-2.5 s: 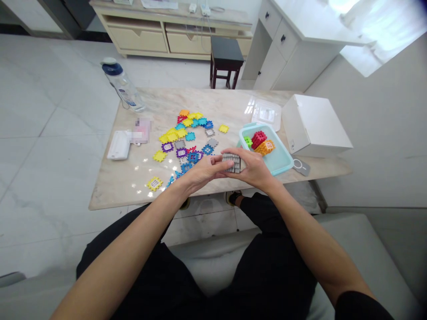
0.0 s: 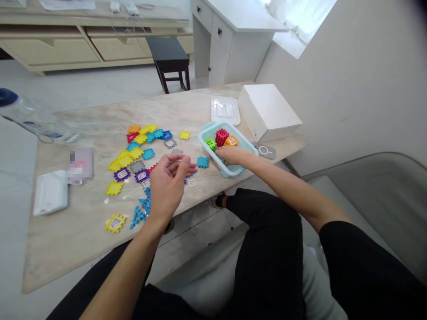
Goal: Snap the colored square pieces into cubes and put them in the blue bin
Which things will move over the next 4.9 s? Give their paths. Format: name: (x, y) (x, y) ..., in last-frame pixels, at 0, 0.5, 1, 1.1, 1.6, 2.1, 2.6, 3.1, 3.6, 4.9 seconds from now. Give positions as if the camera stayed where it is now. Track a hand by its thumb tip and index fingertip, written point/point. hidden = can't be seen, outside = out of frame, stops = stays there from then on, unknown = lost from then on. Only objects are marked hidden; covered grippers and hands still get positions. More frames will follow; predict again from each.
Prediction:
left hand: (191, 154)/(185, 160) (178, 153)/(176, 159) (188, 151)/(185, 155) stops
right hand: (224, 163)/(219, 158) (222, 163)/(215, 161) (230, 160)/(223, 157) (231, 161)/(229, 162) (229, 167)/(228, 168) (236, 165)/(236, 168) (236, 157)/(233, 158) (236, 154)/(233, 153) (233, 155)/(231, 157) (224, 152)/(223, 153)

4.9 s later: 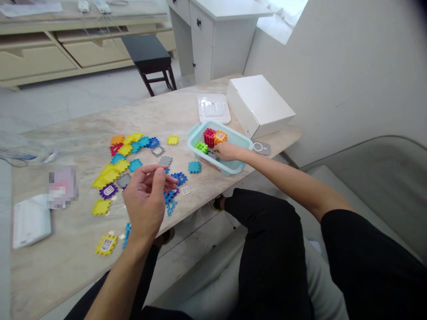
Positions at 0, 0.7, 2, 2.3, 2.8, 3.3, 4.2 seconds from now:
left hand: (166, 166)/(166, 169) (174, 166)/(173, 168) (114, 214)/(115, 220) (109, 317)/(118, 301) outside/(115, 319) (118, 298)/(126, 287) (125, 287)/(135, 279)
right hand: (216, 154)/(215, 155) (221, 152)/(221, 154) (238, 185)/(235, 178) (231, 225)/(227, 220) (202, 247)/(206, 234) (207, 238)/(211, 231) (199, 215)/(202, 211)

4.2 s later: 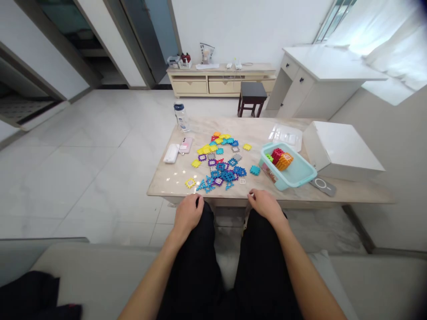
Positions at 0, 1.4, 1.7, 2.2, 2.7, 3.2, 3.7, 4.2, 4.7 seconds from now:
yellow square piece with white center: (191, 182) (191, 182) (191, 182) (191, 182) (191, 182) (191, 182) (191, 182) (195, 178) (199, 174)
left hand: (201, 198)/(203, 201) (205, 207)/(212, 202) (218, 217)/(222, 212) (212, 202)/(213, 202) (207, 227)/(210, 223) (175, 277)/(181, 278) (190, 196)/(185, 189) (211, 187)/(199, 173) (202, 176)/(201, 169)
right hand: (249, 195)/(249, 196) (255, 196)/(255, 198) (255, 196)/(255, 198) (256, 195)/(256, 197) (262, 198)/(260, 201) (262, 225)/(261, 221) (255, 192)/(254, 188) (233, 181)/(240, 183) (237, 175)/(239, 180)

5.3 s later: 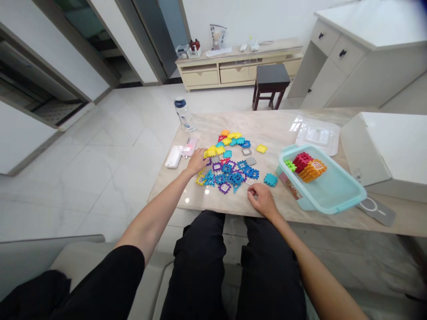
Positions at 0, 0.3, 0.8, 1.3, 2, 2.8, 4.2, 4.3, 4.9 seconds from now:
solid yellow square piece: (200, 170) (200, 170) (200, 170) (200, 170) (200, 170) (198, 173) (193, 189) stops
solid yellow square piece: (207, 154) (211, 153) (190, 170) (189, 192) stops
left hand: (208, 159)/(209, 151) (214, 158)/(213, 152) (189, 165)/(189, 170) (149, 202)/(154, 198) (132, 263)/(138, 255) stops
right hand: (249, 194)/(249, 194) (250, 192)/(249, 192) (251, 192)/(251, 194) (250, 194)/(251, 196) (200, 174)/(203, 167) (197, 172)/(196, 169) (192, 195)/(192, 188) stops

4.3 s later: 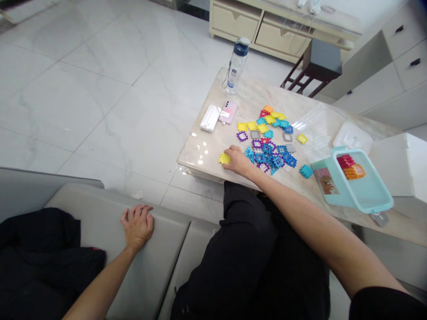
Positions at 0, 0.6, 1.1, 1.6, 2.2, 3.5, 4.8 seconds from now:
solid yellow square piece: (225, 158) (224, 159) (242, 153) (340, 201) (379, 248) (296, 182) (293, 183)
solid yellow square piece: (224, 160) (223, 161) (242, 155) (355, 206) (402, 259) (298, 185) (294, 185)
left hand: (150, 215)/(152, 209) (150, 215)/(152, 209) (152, 215)/(153, 207) (262, 202)/(246, 193) (402, 263)/(348, 230) (287, 206)/(282, 202) (284, 202)/(279, 198)
right hand: (224, 164)/(223, 156) (224, 165)/(224, 157) (238, 161)/(242, 152) (326, 210)/(340, 188) (350, 248)/(411, 244) (294, 188)/(292, 179) (289, 188)/(289, 178)

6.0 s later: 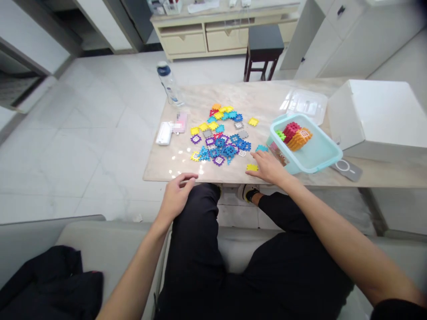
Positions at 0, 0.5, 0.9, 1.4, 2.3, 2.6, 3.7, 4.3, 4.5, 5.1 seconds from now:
yellow square piece with white center: (195, 156) (195, 156) (179, 163) (234, 174) (254, 163) (254, 167) (253, 169) stops
left hand: (195, 178)/(198, 177) (198, 161)/(194, 158) (183, 164)/(176, 161) (235, 175)/(228, 161) (234, 165)/(230, 163) (225, 169)/(223, 166) (224, 165)/(221, 173) (224, 173)/(221, 176) (220, 170)/(219, 171) (196, 133)/(194, 126)
right hand: (248, 171)/(249, 156) (256, 170)/(250, 156) (247, 175)/(240, 164) (244, 178)/(240, 158) (251, 171)/(250, 159) (255, 173)/(254, 162) (253, 175)/(254, 166) (252, 174)/(251, 162) (252, 169)/(249, 158) (261, 172)/(256, 158)

